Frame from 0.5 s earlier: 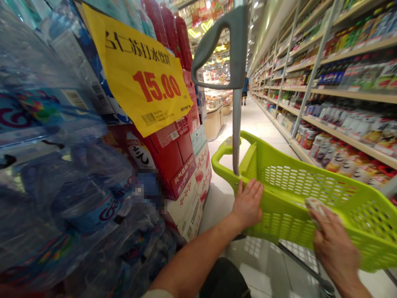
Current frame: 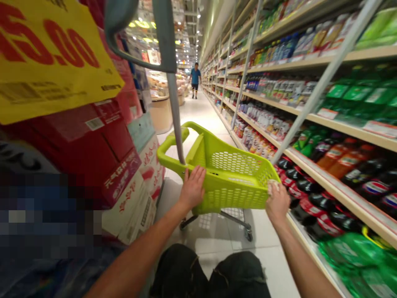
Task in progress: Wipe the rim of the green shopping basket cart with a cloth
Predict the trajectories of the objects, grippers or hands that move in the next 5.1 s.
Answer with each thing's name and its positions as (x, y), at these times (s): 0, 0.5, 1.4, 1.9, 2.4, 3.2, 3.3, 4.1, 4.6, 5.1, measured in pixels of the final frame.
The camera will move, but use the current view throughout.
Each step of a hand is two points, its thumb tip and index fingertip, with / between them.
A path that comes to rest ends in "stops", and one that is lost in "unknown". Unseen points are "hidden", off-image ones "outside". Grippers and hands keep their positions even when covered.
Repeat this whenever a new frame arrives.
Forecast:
green shopping basket cart: (222, 175) (222, 174) (226, 175) (227, 178) (228, 180) (227, 176) (227, 177) (230, 177) (229, 180) (225, 175)
small whitish cloth: (273, 187) (253, 182) (207, 167) (210, 167) (176, 149) (194, 193) (197, 166) (200, 178) (220, 172) (232, 175)
left hand: (202, 187)/(206, 170) (203, 185)/(207, 169) (180, 176)/(183, 158) (179, 170)/(185, 159) (175, 175)/(184, 157) (174, 177)/(185, 160) (174, 177)/(185, 160) (177, 178)/(184, 161) (181, 180)/(186, 162) (209, 192)/(217, 176)
right hand: (265, 194)/(262, 181) (254, 191)/(249, 179) (212, 178)/(207, 165) (216, 177)/(209, 164) (187, 153)/(175, 146) (197, 197)/(190, 191) (199, 187)/(192, 179) (200, 184)/(195, 176) (221, 191)/(213, 183) (233, 193)/(225, 184)

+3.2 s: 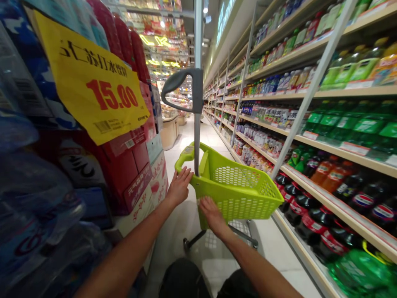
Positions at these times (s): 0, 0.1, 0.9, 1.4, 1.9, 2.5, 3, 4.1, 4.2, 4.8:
small whitish cloth: (200, 202) (203, 178) (205, 188) (222, 184) (232, 186) (245, 209) (261, 197) (253, 190) (236, 185) (240, 188)
left hand: (184, 187)/(193, 172) (184, 187)/(193, 172) (186, 188)/(192, 173) (190, 189)/(194, 174) (213, 201)/(219, 186) (221, 201)/(226, 187) (229, 201)/(233, 188) (217, 195)/(221, 181) (217, 196)/(221, 182) (217, 201)/(223, 186)
right hand: (203, 206)/(197, 200) (205, 195)/(199, 188) (206, 194)/(201, 186) (224, 200)/(217, 193) (234, 203)/(227, 194) (248, 213)/(240, 204) (263, 211)/(257, 201) (253, 196)/(250, 185) (246, 196)/(239, 186) (245, 199)/(237, 190)

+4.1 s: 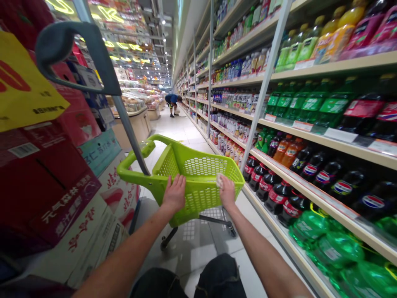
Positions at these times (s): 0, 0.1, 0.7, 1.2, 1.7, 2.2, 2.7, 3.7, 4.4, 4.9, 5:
green shopping basket cart: (188, 180) (186, 179) (188, 182) (188, 183) (192, 184) (193, 184) (196, 185) (194, 180) (184, 184) stops
small whitish cloth: (220, 180) (202, 179) (206, 181) (190, 181) (193, 190) (155, 185) (131, 182) (170, 191) (188, 192) (193, 182) (171, 170)
left hand: (181, 195)/(185, 178) (180, 196)/(184, 179) (179, 202)/(186, 184) (180, 187)/(189, 176) (187, 188)/(192, 185) (159, 190)/(166, 184) (125, 186)/(135, 173) (162, 193)/(173, 183) (176, 194)/(187, 184) (183, 183)/(193, 174) (167, 175)/(176, 166)
right hand: (220, 187)/(216, 176) (213, 188)/(205, 180) (212, 192)/(203, 184) (191, 184)/(188, 173) (212, 196)/(209, 182) (215, 196)/(210, 182) (217, 195)/(211, 183) (185, 193)/(184, 177) (202, 198)/(199, 187) (202, 186)/(199, 181) (205, 187)/(201, 180)

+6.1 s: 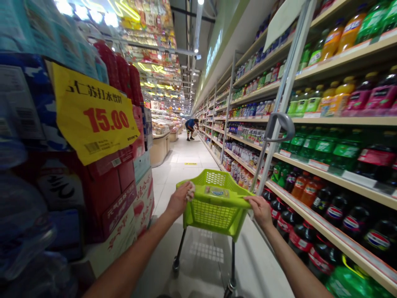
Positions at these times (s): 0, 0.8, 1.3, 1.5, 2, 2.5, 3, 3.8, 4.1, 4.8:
green shopping basket cart: (213, 203) (214, 202) (216, 202) (213, 202) (215, 203) (215, 202) (216, 205) (213, 211) (212, 216) (210, 223)
small whitish cloth: (190, 191) (216, 195) (229, 198) (259, 195) (230, 199) (220, 202) (216, 202) (227, 198) (251, 199) (219, 207)
left hand: (185, 196)/(193, 187) (210, 198)/(207, 189) (211, 199)/(207, 190) (209, 199)/(206, 189) (209, 198)/(206, 189) (211, 198)/(207, 188) (213, 201)/(209, 191) (207, 204)/(206, 198) (208, 207)/(205, 200) (197, 211)/(198, 201)
right hand: (250, 200)/(245, 200) (224, 198)/(219, 191) (235, 202)/(228, 195) (256, 203)/(253, 193) (237, 207)/(231, 195) (228, 207)/(223, 198) (226, 209)/(221, 199) (232, 207)/(227, 195) (242, 203)/(238, 193) (230, 216)/(223, 206)

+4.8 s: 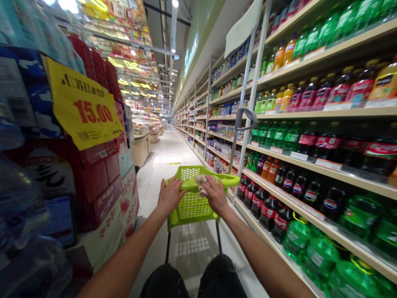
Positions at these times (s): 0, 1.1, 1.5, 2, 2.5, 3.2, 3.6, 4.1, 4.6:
small whitish cloth: (202, 185) (234, 181) (220, 181) (220, 174) (211, 181) (230, 183) (223, 190) (250, 187) (253, 179)
left hand: (184, 189)/(184, 182) (182, 191)/(181, 185) (182, 191)/(181, 185) (185, 193)/(180, 188) (200, 200)/(195, 187) (206, 208)/(205, 189) (220, 193)/(220, 191) (217, 200)/(216, 194) (192, 205)/(194, 190)
right hand: (211, 190)/(205, 183) (236, 185)/(231, 177) (222, 187)/(217, 177) (219, 181)/(212, 175) (216, 186)/(207, 178) (233, 186)/(227, 179) (226, 189)/(224, 183) (247, 196)/(244, 185) (246, 193)/(242, 185)

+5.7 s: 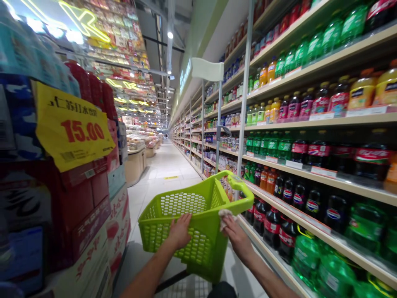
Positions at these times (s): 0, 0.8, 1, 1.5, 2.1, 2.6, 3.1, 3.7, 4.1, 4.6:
green shopping basket cart: (191, 225) (191, 228) (197, 227) (197, 227) (202, 226) (201, 226) (199, 226) (201, 228) stops
small whitish cloth: (225, 219) (214, 208) (200, 211) (205, 206) (191, 221) (181, 227) (198, 216) (174, 220) (191, 215) (195, 214)
left hand: (185, 238)/(190, 215) (183, 240)/(182, 218) (199, 223)/(197, 205) (209, 212)/(206, 198) (190, 227)/(198, 216) (181, 232)/(188, 227) (196, 223)/(200, 210) (176, 225)/(180, 218) (185, 228)/(193, 218) (190, 226)/(198, 216)
right hand: (231, 225)/(223, 221) (216, 212)/(210, 209) (201, 215)/(196, 208) (208, 207)/(205, 207) (233, 204)/(232, 205) (225, 211)/(222, 211) (221, 212)/(219, 211) (225, 213)/(221, 210) (223, 216)/(218, 212) (224, 216)/(219, 210)

